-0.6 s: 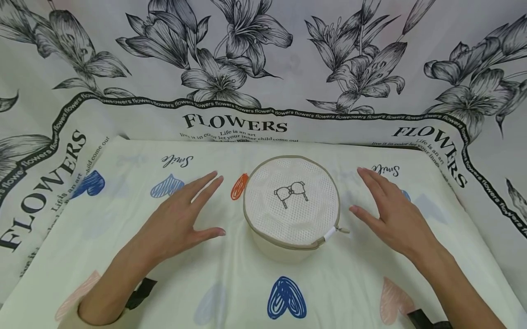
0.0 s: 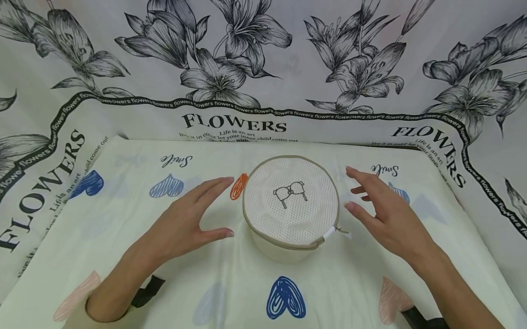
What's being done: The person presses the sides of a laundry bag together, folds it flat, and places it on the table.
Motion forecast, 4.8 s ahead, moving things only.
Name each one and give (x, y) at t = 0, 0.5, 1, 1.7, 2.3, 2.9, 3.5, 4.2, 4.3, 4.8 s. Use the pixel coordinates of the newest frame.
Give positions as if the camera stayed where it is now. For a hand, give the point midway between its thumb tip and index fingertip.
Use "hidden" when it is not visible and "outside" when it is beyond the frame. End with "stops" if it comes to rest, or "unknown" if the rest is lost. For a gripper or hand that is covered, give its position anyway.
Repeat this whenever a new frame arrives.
round white mesh laundry bag: (291, 205) (291, 205) (292, 205) (292, 207) (292, 210) (293, 211) (294, 213) (292, 216) stops
left hand: (226, 209) (237, 207) (246, 201) (247, 198) (251, 200) (253, 201) (256, 204) stops
right hand: (343, 188) (332, 191) (326, 193) (321, 195) (320, 198) (322, 204) (321, 207) (318, 213) stops

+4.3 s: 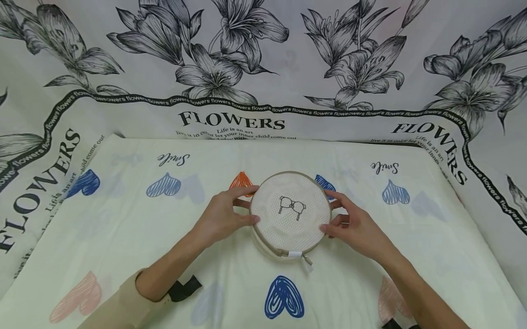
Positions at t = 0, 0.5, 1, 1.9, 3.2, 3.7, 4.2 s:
left hand: (253, 205) (254, 204) (254, 204) (254, 210) (277, 227) stops
right hand: (316, 211) (315, 214) (315, 217) (310, 222) unknown

